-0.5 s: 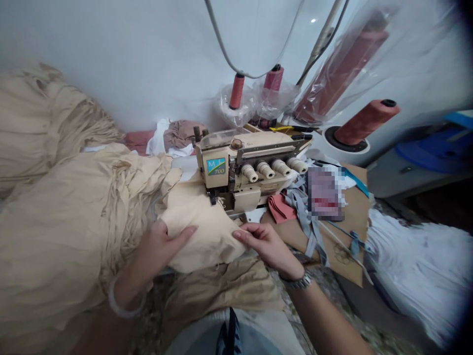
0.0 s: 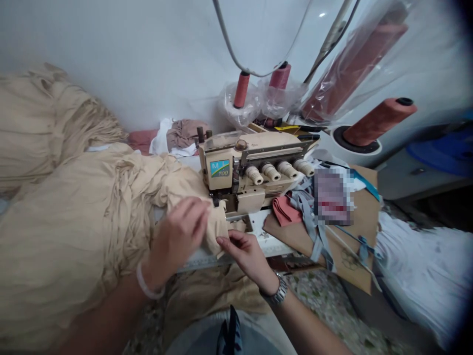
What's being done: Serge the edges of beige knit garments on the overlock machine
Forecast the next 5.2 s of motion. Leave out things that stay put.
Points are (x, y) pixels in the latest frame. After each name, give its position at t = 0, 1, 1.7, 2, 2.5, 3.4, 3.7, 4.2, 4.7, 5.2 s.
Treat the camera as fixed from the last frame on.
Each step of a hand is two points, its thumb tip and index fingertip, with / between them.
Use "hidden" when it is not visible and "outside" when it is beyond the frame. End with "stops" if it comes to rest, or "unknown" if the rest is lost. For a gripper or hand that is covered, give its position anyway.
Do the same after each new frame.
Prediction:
beige knit garment: (201, 205) (179, 184) (181, 195) (180, 196) (181, 197) (207, 242) (218, 243) (214, 231) (202, 210) (177, 195)
left hand: (202, 207)/(208, 201) (182, 197)/(193, 190) (191, 230)/(200, 217) (191, 230)/(201, 218) (194, 228)/(206, 214) (199, 223)/(207, 205) (209, 216)/(213, 199) (203, 198)/(202, 193) (204, 228)/(219, 222) (187, 210)/(192, 196)
right hand: (217, 239)/(220, 250) (289, 203)/(279, 203) (324, 144)/(309, 163) (319, 150)/(308, 167) (292, 196)/(288, 197) (223, 266)/(230, 265) (236, 246)/(235, 253) (231, 250)/(235, 256) (227, 223)/(226, 238) (298, 202)/(293, 194)

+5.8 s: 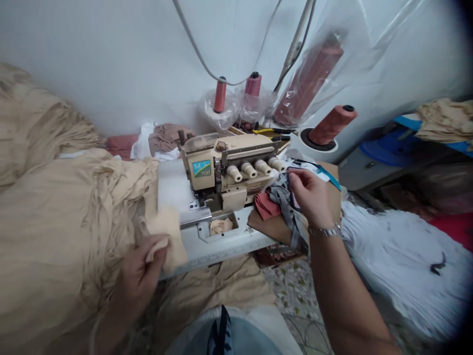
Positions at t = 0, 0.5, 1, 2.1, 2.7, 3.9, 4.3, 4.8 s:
beige knit garment: (164, 237) (259, 310) (258, 317) (239, 293) (216, 296) hidden hidden hidden
left hand: (168, 247)/(174, 242) (194, 331)/(209, 320) outside/(125, 347) (143, 312)/(145, 310) (163, 343)/(167, 338) (45, 268)/(47, 260) (71, 227)/(68, 227) (65, 225)/(64, 223)

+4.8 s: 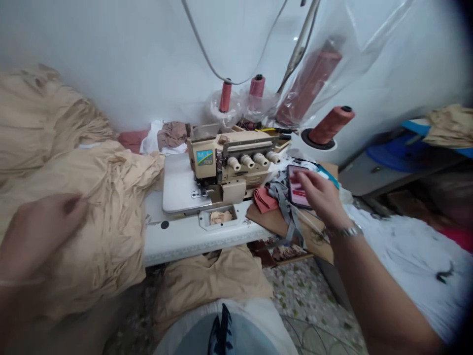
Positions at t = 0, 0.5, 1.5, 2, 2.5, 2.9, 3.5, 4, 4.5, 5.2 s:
beige knit garment: hidden hidden (208, 266) (199, 281) (202, 225) (206, 231) (201, 219) (205, 223) (211, 223) (202, 218)
left hand: (83, 203)/(81, 202) (76, 206)/(88, 204) (188, 244)/(179, 253) (171, 240)/(168, 255) (182, 190)/(178, 193) (185, 230)/(181, 238) (169, 191)/(166, 187) (188, 201)/(192, 187) (193, 199)/(195, 185) (174, 215)/(167, 213)

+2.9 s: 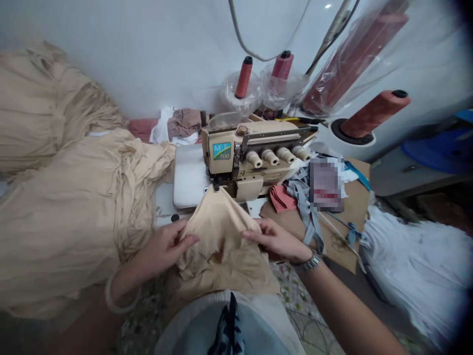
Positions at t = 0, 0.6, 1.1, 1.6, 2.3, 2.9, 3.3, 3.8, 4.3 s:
beige knit garment: (219, 232) (214, 218) (217, 223) (224, 223) (213, 215) (217, 236) (208, 220) (211, 217) (226, 214)
left hand: (197, 230)/(192, 236) (180, 187)/(178, 181) (200, 198)/(205, 183) (205, 195)/(208, 180) (185, 212)/(178, 208) (183, 224)/(185, 232) unknown
right hand: (244, 235)/(248, 239) (248, 193)/(246, 194) (237, 214)/(233, 211) (243, 210)/(237, 207) (260, 249)/(246, 267) (258, 248)/(250, 245) (249, 234)/(243, 232) (229, 202)/(226, 200) (235, 193)/(231, 191)

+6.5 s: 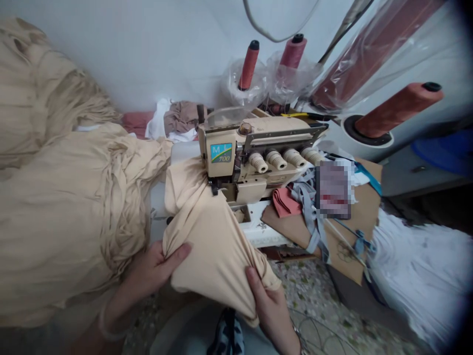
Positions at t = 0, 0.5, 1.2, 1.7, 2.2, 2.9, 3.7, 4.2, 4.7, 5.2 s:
beige knit garment: (213, 242) (213, 219) (220, 224) (225, 219) (224, 216) (215, 222) (216, 234) (206, 229) (207, 223) (215, 221)
left hand: (190, 248)/(189, 252) (187, 202)/(171, 186) (193, 219)/(211, 208) (195, 211)/(209, 199) (191, 220)/(195, 218) (217, 257)/(214, 227) (205, 258)/(206, 254) (193, 215)/(183, 225) (187, 199)/(200, 189) (189, 215)/(203, 204)
right hand: (247, 265)/(242, 253) (247, 205)/(246, 206) (231, 199)/(231, 201) (230, 203)/(237, 201) (239, 229)/(236, 219) (243, 225)/(236, 213) (247, 266)/(239, 258) (226, 252)/(226, 245) (228, 210)/(230, 202) (228, 199)/(227, 202)

